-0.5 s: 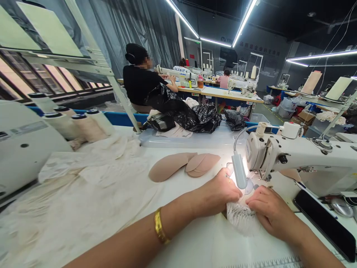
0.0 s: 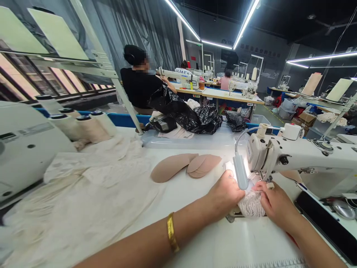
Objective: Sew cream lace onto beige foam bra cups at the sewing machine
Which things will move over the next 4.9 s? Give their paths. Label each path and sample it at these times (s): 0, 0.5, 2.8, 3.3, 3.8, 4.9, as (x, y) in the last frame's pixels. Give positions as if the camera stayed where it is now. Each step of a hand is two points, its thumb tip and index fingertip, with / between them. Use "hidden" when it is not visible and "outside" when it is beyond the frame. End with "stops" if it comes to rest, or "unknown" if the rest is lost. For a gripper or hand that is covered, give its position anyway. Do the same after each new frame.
beige foam bra cup with cream lace: (248, 197) (248, 194) (248, 193) (247, 194) (240, 188) (231, 173)
right hand: (265, 193)/(255, 189) (263, 200)/(251, 194) (263, 190)/(254, 184) (263, 191)/(255, 186) (263, 204)/(253, 207) (262, 200)/(253, 197)

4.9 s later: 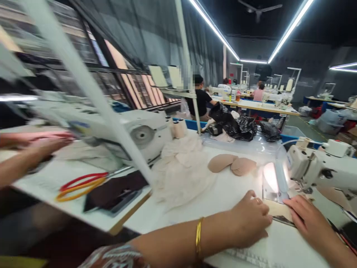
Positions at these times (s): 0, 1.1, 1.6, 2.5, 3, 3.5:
cream lace piece: (268, 234) (248, 229) (238, 219) (257, 246) (255, 189) (254, 189)
beige foam bra cup: (244, 166) (244, 166) (242, 166) (251, 228) (257, 199) (267, 199)
left hand: (263, 231)/(260, 223) (229, 230)/(233, 228) (234, 157)/(236, 159) (247, 219)/(242, 219) (247, 203)/(247, 205) (262, 204)/(257, 213)
right hand: (292, 212)/(282, 206) (251, 204)/(250, 207) (253, 196)/(255, 203) (266, 206)/(265, 212) (269, 208)/(265, 214) (277, 212)/(269, 216)

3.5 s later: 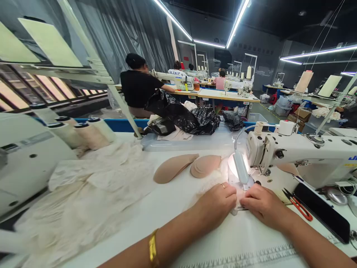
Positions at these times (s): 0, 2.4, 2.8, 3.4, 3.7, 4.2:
cream lace piece: (223, 186) (228, 170) (224, 172) (226, 233) (227, 225) (229, 219)
beige foam bra cup: (237, 194) (238, 175) (234, 172) (228, 238) (233, 231) (235, 226)
left hand: (233, 199)/(228, 210) (238, 180)/(239, 186) (237, 183)/(236, 187) (232, 237)/(238, 211) (227, 221)/(232, 203) (227, 207)/(232, 200)
right hand: (248, 201)/(241, 208) (253, 191)/(250, 195) (247, 192)/(245, 191) (243, 219)/(236, 202) (246, 225)/(247, 196) (244, 222)/(252, 195)

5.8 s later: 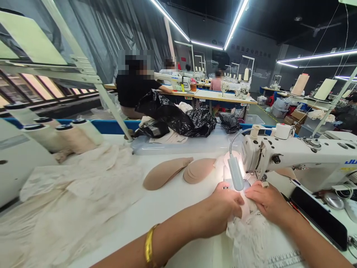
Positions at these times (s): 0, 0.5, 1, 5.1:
cream lace piece: (248, 234) (245, 229) (244, 216) (240, 196)
beige foam bra cup: (243, 205) (246, 202) (243, 196) (240, 193)
left hand: (226, 219)/(237, 229) (223, 211)/(230, 221) (226, 211)/(231, 214) (230, 197)/(231, 204)
right hand: (254, 196)/(244, 200) (256, 196)/(246, 199) (257, 198)/(248, 204) (252, 200)/(252, 206)

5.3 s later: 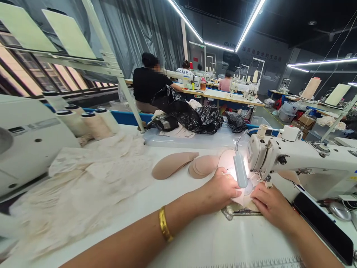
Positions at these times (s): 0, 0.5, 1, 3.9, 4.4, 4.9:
cream lace piece: (243, 195) (240, 189) (239, 186) hidden hidden hidden
beige foam bra cup: (243, 193) (238, 184) (236, 178) hidden hidden hidden
cream lace piece: hidden hidden hidden (110, 175) (194, 220) (185, 246)
left hand: (229, 195)/(232, 200) (234, 203)/(231, 210) (236, 191)/(233, 197) (126, 187)/(136, 183) (187, 243)/(195, 217) (187, 247)/(200, 247)
right hand: (255, 198)/(253, 203) (254, 205)/(248, 210) (253, 199)/(244, 197) outside (198, 263)/(195, 222) (287, 201)/(285, 199)

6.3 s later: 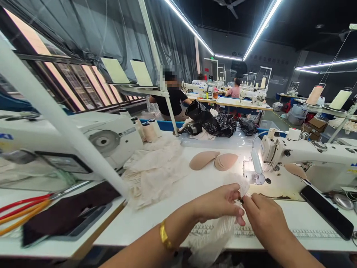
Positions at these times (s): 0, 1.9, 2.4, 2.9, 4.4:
cream lace piece: (223, 220) (240, 208) (242, 206) (244, 204) (247, 188)
beige foam bra cup: (226, 161) (226, 161) (226, 177) (226, 195) (248, 188)
orange-handled thread snips: (242, 201) (300, 201) stops
right hand: (251, 202)/(246, 206) (242, 178)/(245, 194) unknown

